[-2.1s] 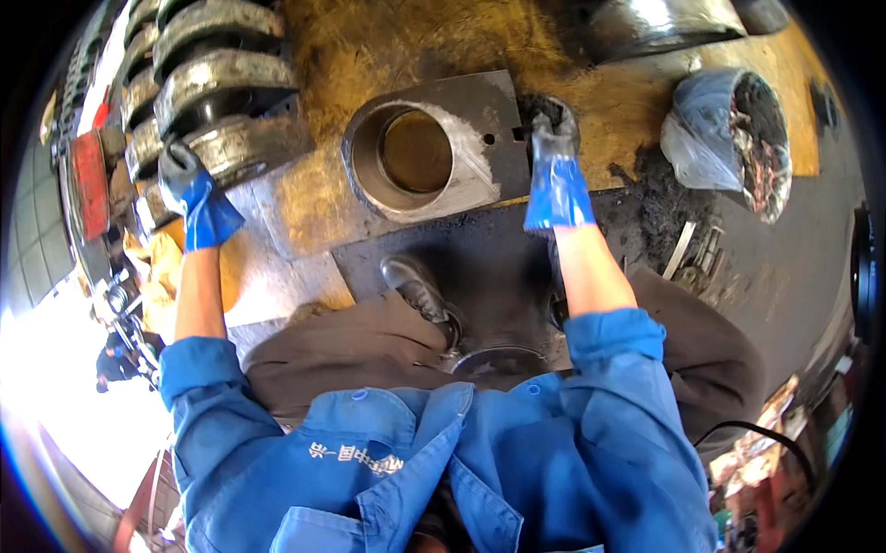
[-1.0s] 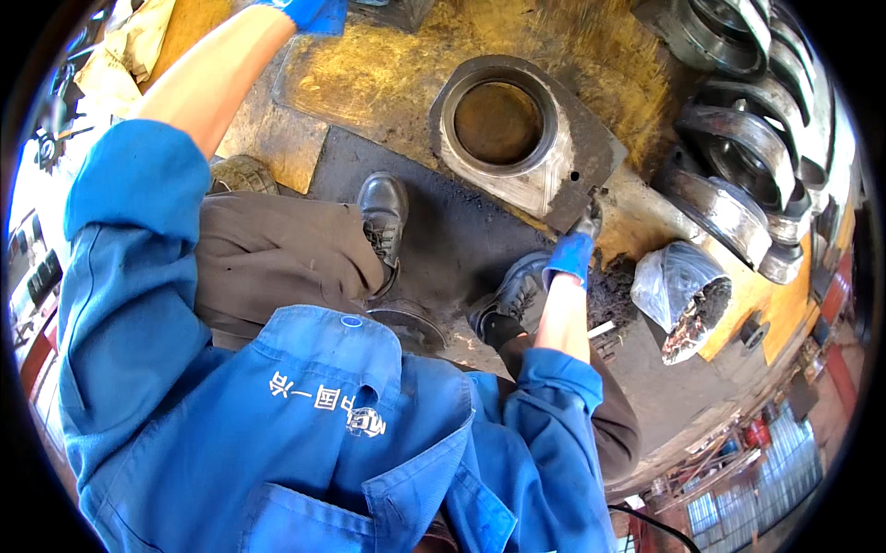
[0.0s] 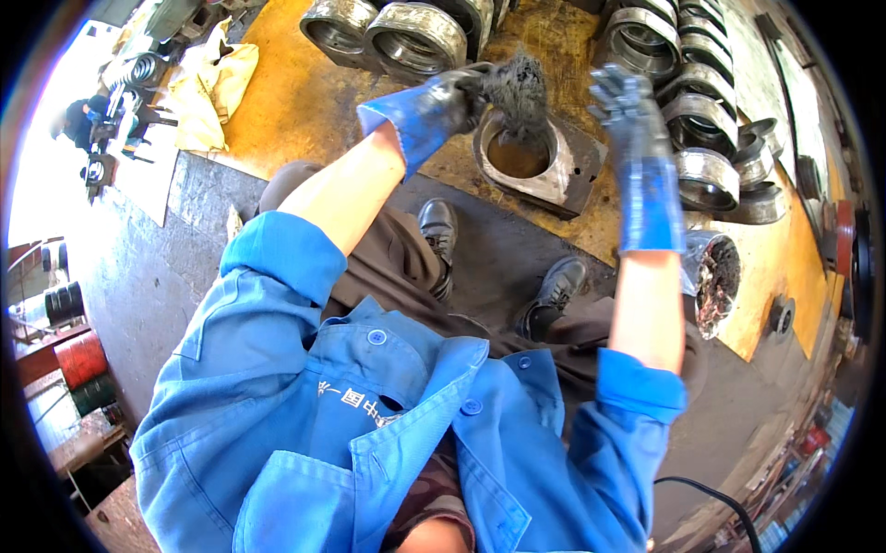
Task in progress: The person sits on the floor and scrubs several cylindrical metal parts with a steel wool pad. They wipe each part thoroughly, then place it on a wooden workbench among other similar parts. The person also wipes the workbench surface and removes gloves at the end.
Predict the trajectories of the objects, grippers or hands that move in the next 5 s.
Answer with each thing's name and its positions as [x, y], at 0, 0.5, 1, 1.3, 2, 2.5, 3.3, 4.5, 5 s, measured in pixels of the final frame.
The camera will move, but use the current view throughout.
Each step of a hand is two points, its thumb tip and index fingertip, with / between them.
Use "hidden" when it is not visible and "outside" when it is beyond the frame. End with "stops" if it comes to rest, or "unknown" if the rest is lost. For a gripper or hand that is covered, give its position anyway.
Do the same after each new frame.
black steel wool wad: [518, 94] [452, 134] stops
grey-brown fibrous scrubbing wad: [622, 381] [622, 381] [622, 381] [617, 377] [645, 409] [773, 314] [542, 133] [503, 154] [522, 172]
left hand: [482, 74]/[493, 70] [366, 83]/[374, 80] [367, 66]/[379, 51] [396, 31]/[420, 23] [497, 35]/[523, 38] [566, 78]/[570, 85] [508, 145]/[524, 128] [484, 149]/[479, 147] [501, 185]/[517, 180]
right hand: [641, 76]/[611, 71] [738, 349]/[733, 333] [607, 401]/[599, 406] [590, 367]/[589, 374] [639, 420]/[636, 418] [793, 358]/[789, 347] [592, 145]/[591, 139] [582, 170]/[592, 181] [586, 170]/[592, 185]

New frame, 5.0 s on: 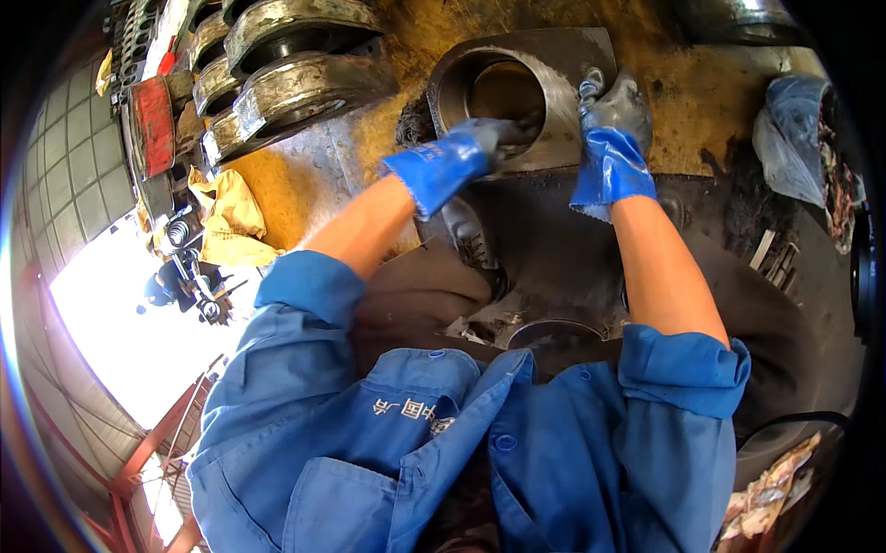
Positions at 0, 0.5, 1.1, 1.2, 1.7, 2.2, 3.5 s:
grey-brown fibrous scrubbing wad: [515, 135] [479, 98] [499, 121] [491, 113] [511, 129] [512, 80] [512, 84]
left hand: [509, 155]/[525, 132] [495, 123]/[484, 109] [494, 115]/[500, 102] [470, 105]/[477, 92] [362, 63]/[370, 56] [248, 71]/[240, 64] [242, 73]/[239, 66]
right hand: [594, 73]/[618, 82] [595, 80]/[622, 79] [601, 78]/[623, 79] [593, 77]/[614, 71] [514, 90]/[514, 92] [517, 72]/[522, 77] [509, 76]/[510, 79]

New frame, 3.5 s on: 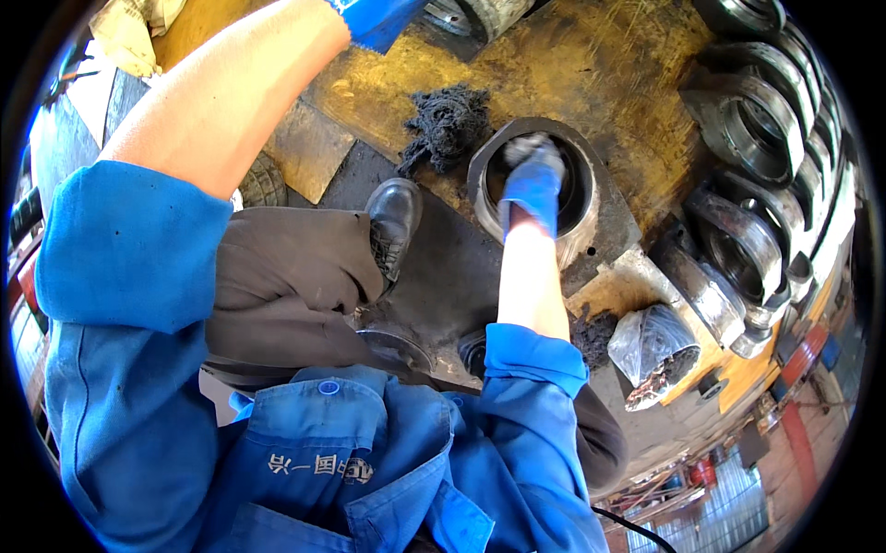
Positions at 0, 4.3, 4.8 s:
grey-brown fibrous scrubbing wad: [527, 148] [540, 187] [532, 207]
right hand: [534, 143]/[528, 142] [550, 178]/[547, 176] [542, 192]/[547, 185]

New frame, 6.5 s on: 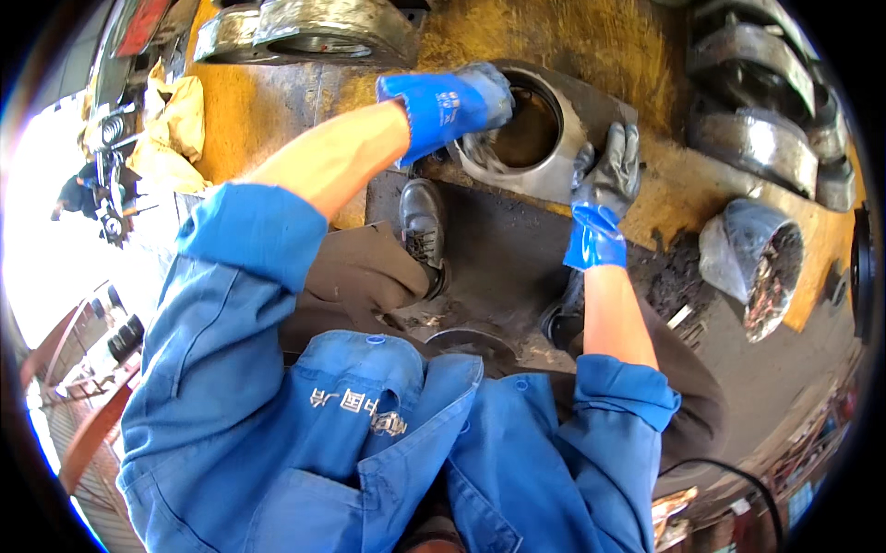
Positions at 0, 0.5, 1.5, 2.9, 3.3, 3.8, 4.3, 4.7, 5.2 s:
grey-brown fibrous scrubbing wad: [480, 141] [477, 120] [504, 153] [568, 154] [586, 146] [589, 162] [419, 53] [441, 93] [546, 169]
left hand: [483, 118]/[490, 116] [481, 143]/[481, 124] [495, 152]/[499, 149] [555, 171]/[567, 164] [575, 135]/[592, 128] [571, 183]/[581, 174] [410, 64]/[404, 56] [437, 108]/[435, 100] [541, 168]/[550, 150]
right hand: [592, 145]/[617, 126] [583, 143]/[609, 121] [586, 146]/[609, 126] [777, 185]/[772, 167] [743, 352]/[741, 338] [697, 378]/[690, 366] [649, 401]/[643, 399] [664, 407]/[665, 400] [744, 122]/[750, 101]

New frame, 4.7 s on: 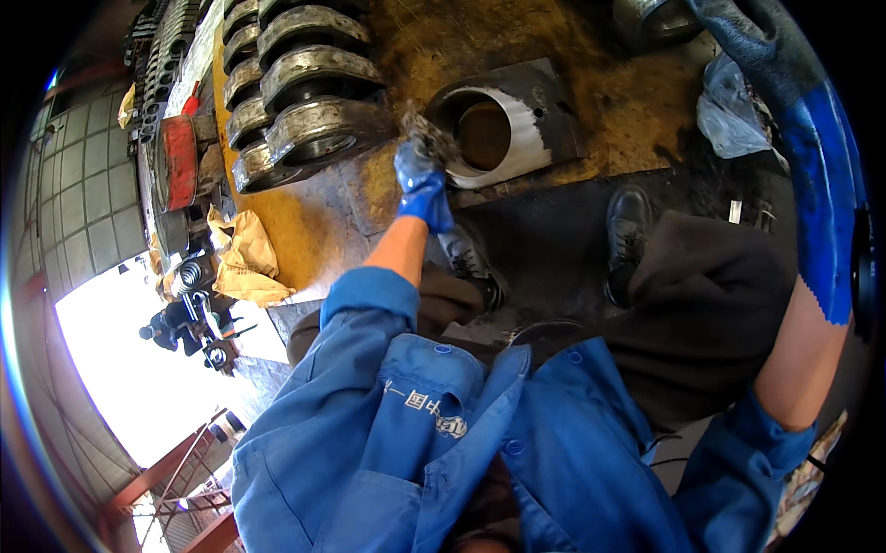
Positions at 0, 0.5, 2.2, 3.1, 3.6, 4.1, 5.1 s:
steel bearing housing with round bore: [501, 127] [501, 127] [501, 127] [501, 127] [501, 127] [501, 127] [553, 105]
grey-brown fibrous scrubbing wad: [429, 138] [521, 147] [473, 123] [557, 126] [567, 132] [545, 133] [631, 112]
left hand: [432, 150]/[428, 146] [514, 150]/[515, 132] [192, 184]/[213, 160] [301, 110]/[314, 101] [472, 120]/[473, 130] [413, 120]/[437, 137] [532, 91]/[485, 76]
right hand: [691, 275]/[692, 267] outside [472, 129]/[481, 129] [565, 161]/[556, 140] [565, 160]/[563, 141] [546, 162]/[542, 146] [629, 124]/[631, 109]

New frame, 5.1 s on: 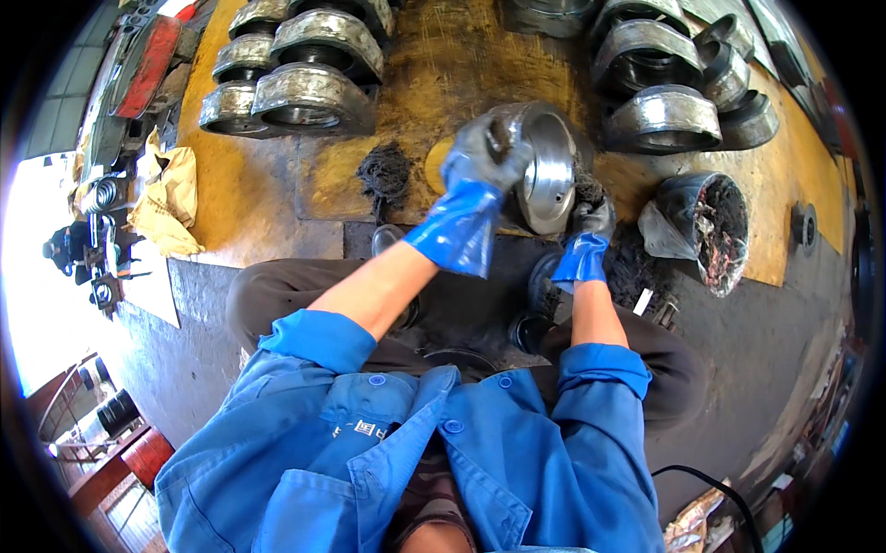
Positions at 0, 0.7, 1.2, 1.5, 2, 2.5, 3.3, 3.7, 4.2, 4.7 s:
steel bearing housing with round bore: [533, 166] [621, 181] [589, 196] [589, 196] [589, 196] [589, 196] [593, 189] [571, 187] [530, 154] [530, 154]
grey-brown fibrous scrubbing wad: [587, 191] [589, 249] [722, 244] [716, 283] [673, 289] [633, 281] [633, 281] [633, 281] hidden hidden
left hand: [528, 151]/[490, 119] [642, 178]/[624, 131] [491, 209]/[498, 212] [521, 226]/[537, 238] [513, 226]/[531, 237] [523, 228]/[542, 243] [569, 217]/[606, 225] [520, 224]/[545, 217] [376, 162]/[398, 170] [407, 166]/[380, 146]
right hand: [581, 200]/[588, 188] [607, 226]/[593, 217] [749, 239]/[731, 211] [733, 262]/[721, 254] [686, 266]/[682, 262] [660, 264]/[665, 251] [650, 189]/[654, 189] [616, 176]/[605, 189] [590, 123]/[577, 129] [579, 125]/[591, 116]

